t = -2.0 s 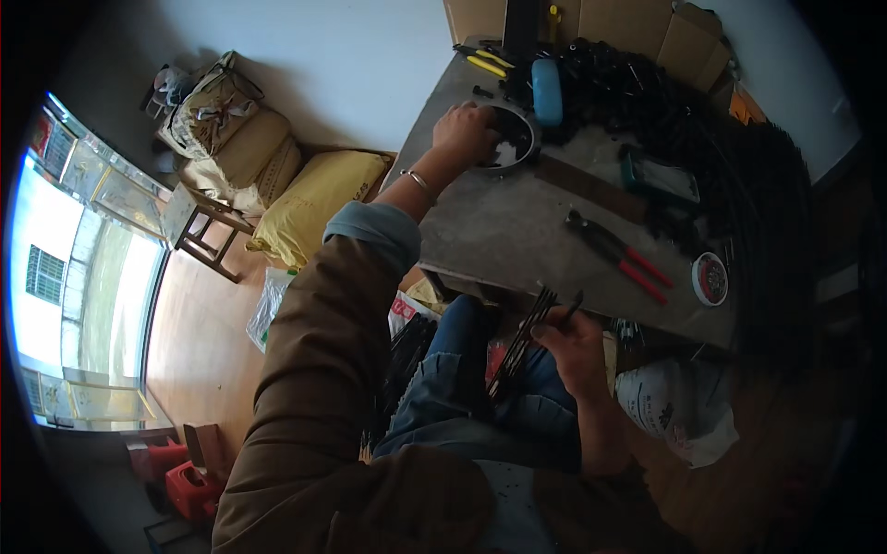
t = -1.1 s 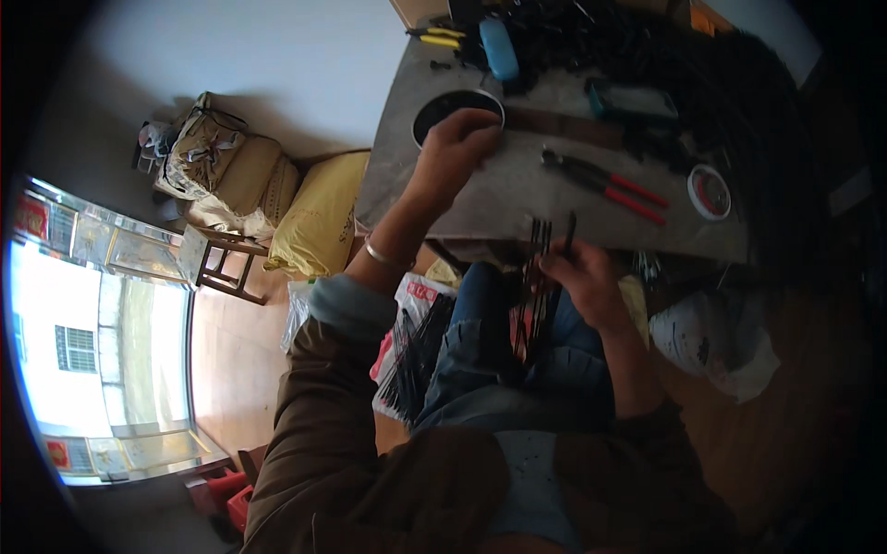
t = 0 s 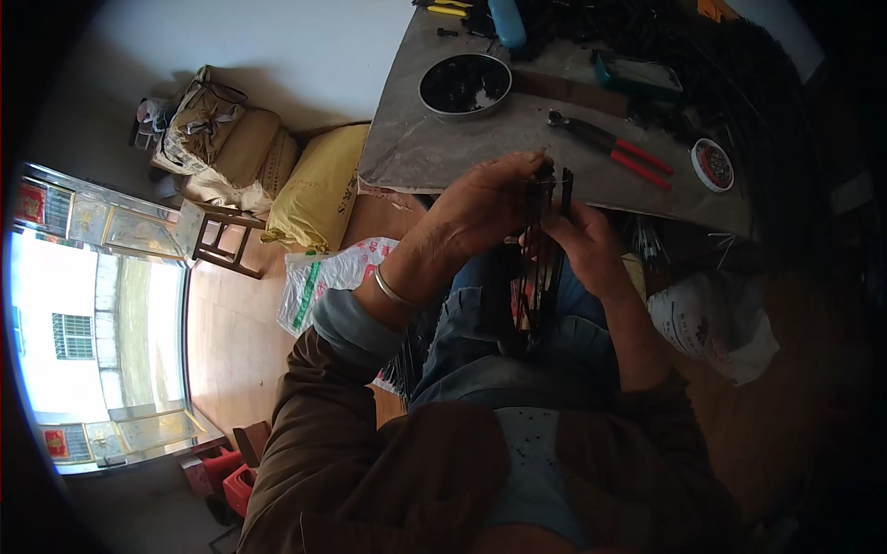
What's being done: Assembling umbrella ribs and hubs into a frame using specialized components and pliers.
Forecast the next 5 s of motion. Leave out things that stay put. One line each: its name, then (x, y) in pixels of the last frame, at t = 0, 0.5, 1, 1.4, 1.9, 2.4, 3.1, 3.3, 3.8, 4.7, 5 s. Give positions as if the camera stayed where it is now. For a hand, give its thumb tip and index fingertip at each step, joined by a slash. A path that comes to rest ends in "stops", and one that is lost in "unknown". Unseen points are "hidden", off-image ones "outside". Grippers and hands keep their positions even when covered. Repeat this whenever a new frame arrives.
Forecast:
black umbrella rib bundle: (539, 256) (535, 256) (535, 254) (534, 255) (533, 255) (541, 254) (552, 279) (555, 281) (555, 290) (537, 290) (539, 288)
black plastic umbrella hub: (545, 172) (547, 174) (537, 171) (541, 172) (543, 173) (545, 166) (561, 197) (563, 201) (561, 210) (535, 194) (533, 195)
left hand: (526, 156)/(547, 163) (534, 153)/(553, 163) (520, 156)/(544, 156) (528, 159)/(556, 162) (529, 153)/(550, 164) (545, 182)/(550, 156) (559, 213)/(565, 180) (561, 217)/(566, 181) (547, 218)/(564, 192) (545, 202)/(537, 177) (548, 216)/(541, 188)
right hand: (545, 214)/(536, 218) (545, 214)/(536, 219) (541, 213)/(536, 222) (541, 213)/(534, 219) (538, 215)/(534, 221) (548, 204)/(538, 216) (560, 224)/(555, 235) (561, 230)/(560, 239) (552, 242)/(561, 251) (542, 224)/(546, 227) (551, 221)/(545, 223)

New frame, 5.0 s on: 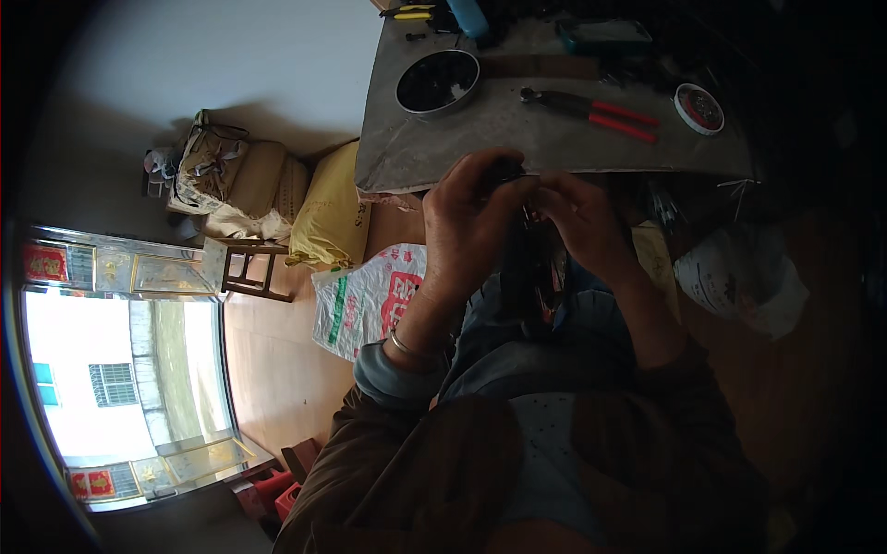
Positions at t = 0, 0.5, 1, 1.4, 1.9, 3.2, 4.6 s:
black umbrella rib bundle: (532, 260) (525, 267) (516, 270) (519, 261) (525, 260) (502, 277) (489, 285)
black plastic umbrella hub: (506, 170) (504, 184) (500, 193) hidden hidden hidden hidden
red-handled pliers: (588, 109) (588, 109) (588, 109) (588, 109) (588, 109) (596, 156) (567, 234)
left hand: (524, 187)/(514, 162) (523, 215)/(531, 189) (515, 206)/(537, 204) (489, 176)/(529, 204) (485, 169)/(530, 190) (464, 150)/(529, 179) (459, 154)/(518, 186)
right hand: (534, 193)/(531, 197) (530, 214)/(535, 230) (520, 222)/(512, 218) (525, 209)/(524, 209) (527, 169)/(538, 179) (611, 184)/(622, 168) (584, 253)/(584, 261)

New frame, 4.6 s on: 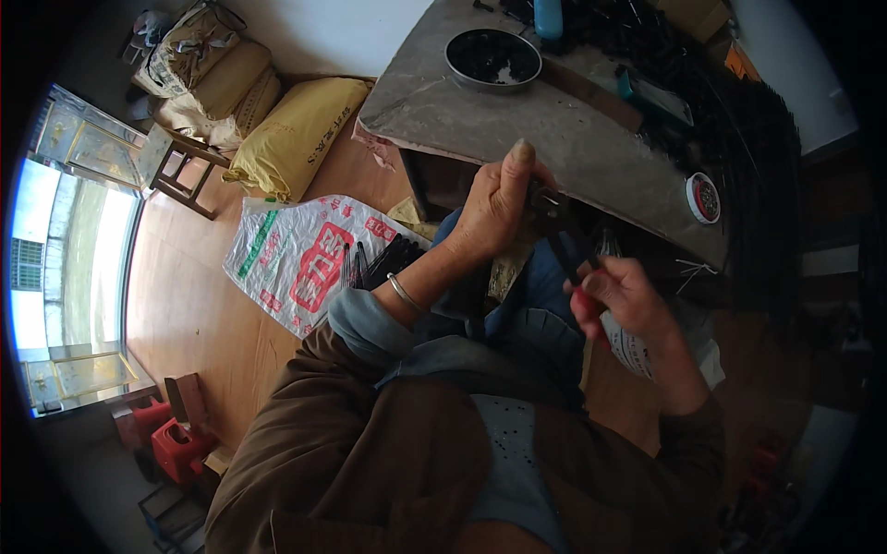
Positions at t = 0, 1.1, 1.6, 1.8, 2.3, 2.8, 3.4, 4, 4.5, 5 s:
black umbrella rib bundle: (485, 280) (488, 266) (496, 268) (509, 263) (524, 263) (528, 266) (525, 264) (493, 272) (495, 268) (485, 274)
red-handled pliers: (574, 258) (582, 263) (581, 264) (575, 265) (713, 188) (712, 180) (646, 173) (577, 179) (553, 174) (554, 182)
left hand: (520, 140)/(545, 193) (525, 138)/(553, 206) (538, 148)/(560, 213) (530, 152)/(552, 220) (535, 148)/(565, 209) (546, 158)/(571, 218) (534, 166)/(570, 201) (490, 177)/(526, 175) (489, 176)/(526, 168) (489, 168)/(529, 171)
right hand: (583, 281)/(573, 287) (579, 282)/(564, 278) (567, 282)/(572, 307) (560, 282)/(561, 283) (710, 195)/(716, 194) (712, 184)/(716, 181) (615, 174)/(607, 179) (544, 169)/(533, 194) (531, 163)/(531, 171) (531, 179)/(528, 204)

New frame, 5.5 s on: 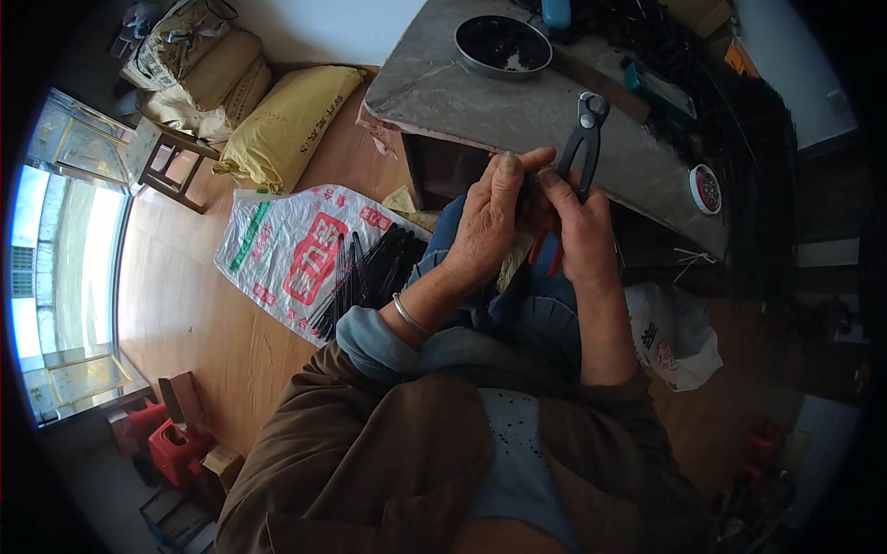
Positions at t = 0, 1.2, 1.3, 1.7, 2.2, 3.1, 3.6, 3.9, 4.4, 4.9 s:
black umbrella rib bundle: (502, 266) (484, 267) (491, 271) (497, 280) (510, 278) (303, 267) (362, 269) (362, 269) (362, 269) hidden
red-handled pliers: (574, 173) (564, 257) (575, 260) (595, 268) (625, 266) (639, 149) stops
left hand: (506, 154)/(549, 158) (496, 124)/(539, 187) (508, 129)/(545, 192) (523, 141)/(551, 206) (544, 150)/(560, 206) (264, 151)/(260, 145) (349, 215)/(330, 205) (335, 208)/(322, 201) (345, 206)/(338, 200) (478, 230)/(486, 241)
right hand: (549, 168)/(549, 194) (555, 275)/(533, 248) (566, 275)/(544, 258) (568, 279)/(569, 280) (593, 281)/(587, 281) (609, 159)/(631, 150) (756, 167)/(766, 168) (788, 154)/(793, 160) (765, 166)/(767, 169) unknown

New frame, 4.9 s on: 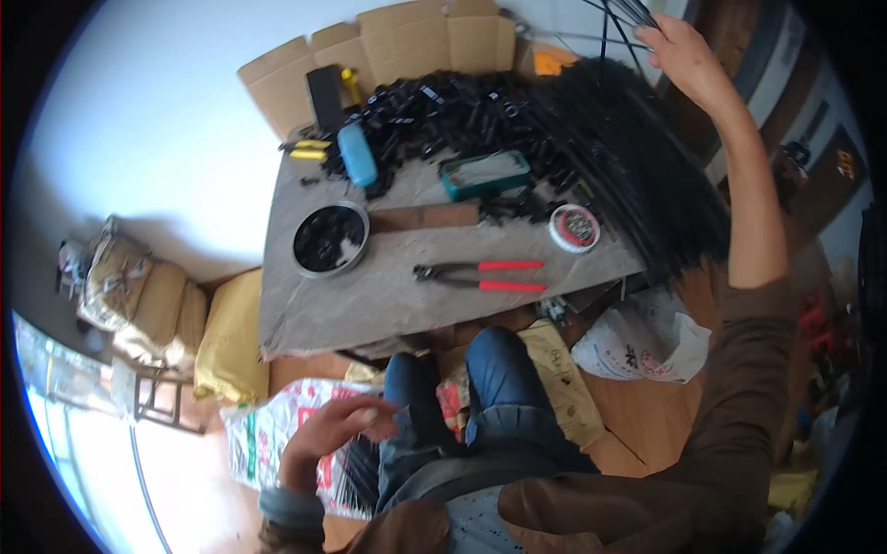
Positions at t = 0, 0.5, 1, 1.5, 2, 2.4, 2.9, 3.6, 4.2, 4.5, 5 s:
red-handled pliers: (478, 276) (478, 276) (478, 276) (478, 276) (466, 272) (503, 253) (515, 262) stops
black umbrella rib bundle: (631, 14) (352, 158) (336, 121) (357, 157) (386, 141) (404, 201) (397, 254) (418, 263) (412, 280) (408, 286) (413, 293)
left hand: (373, 413)/(393, 410) (337, 121)/(392, 130) (384, 132)/(376, 155) (380, 123)/(360, 178) (395, 116)/(417, 113) (409, 180)/(429, 158) (412, 307)/(434, 283) (390, 295)/(362, 263) (426, 235)/(436, 214) (424, 239)/(431, 219) (422, 243)/(431, 221)
right hand: (637, 26)/(642, 38) (440, 267)/(445, 246) (351, 220)/(356, 228) (364, 218)/(371, 224) (480, 251)/(485, 233) (490, 251)/(494, 205) (405, 192)/(396, 174) (408, 242)/(387, 243) (490, 158)/(490, 154) (491, 151)/(493, 153) (423, 227)/(428, 217)

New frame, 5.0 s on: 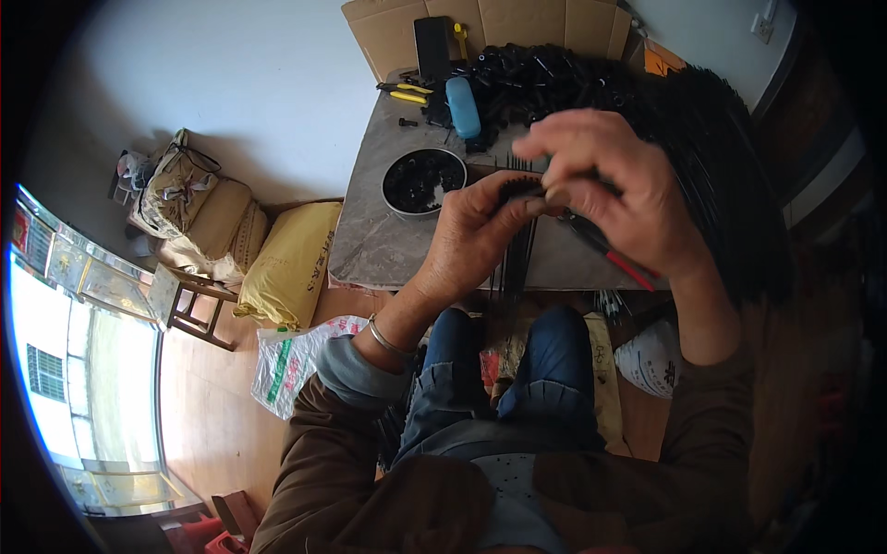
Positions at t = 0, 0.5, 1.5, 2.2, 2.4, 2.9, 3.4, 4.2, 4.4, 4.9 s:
black umbrella rib bundle: (517, 252) (514, 249) (523, 248) (519, 250) (514, 248) (517, 251) (519, 249) (536, 237) (539, 236) hidden
thin metal wire: (535, 191) (570, 168) (568, 200) (563, 191) (555, 186) (554, 191) hidden hidden hidden hidden
left hand: (538, 206)/(548, 187) (539, 201)/(548, 184) (550, 211)/(564, 195) (547, 215)/(558, 191) (540, 209)/(551, 183) (548, 221)/(558, 196) (547, 218)/(559, 214) (537, 295)/(528, 219) (538, 293)/(525, 216) unknown
right hand: (552, 189)/(560, 182) (586, 180)/(596, 176) (586, 203)/(577, 191) (584, 194)/(573, 186) (579, 189)/(567, 179) (573, 190)/(565, 181) (526, 204)/(518, 181) (598, 112)/(595, 114) (596, 146)/(596, 141) (585, 130)/(583, 125)

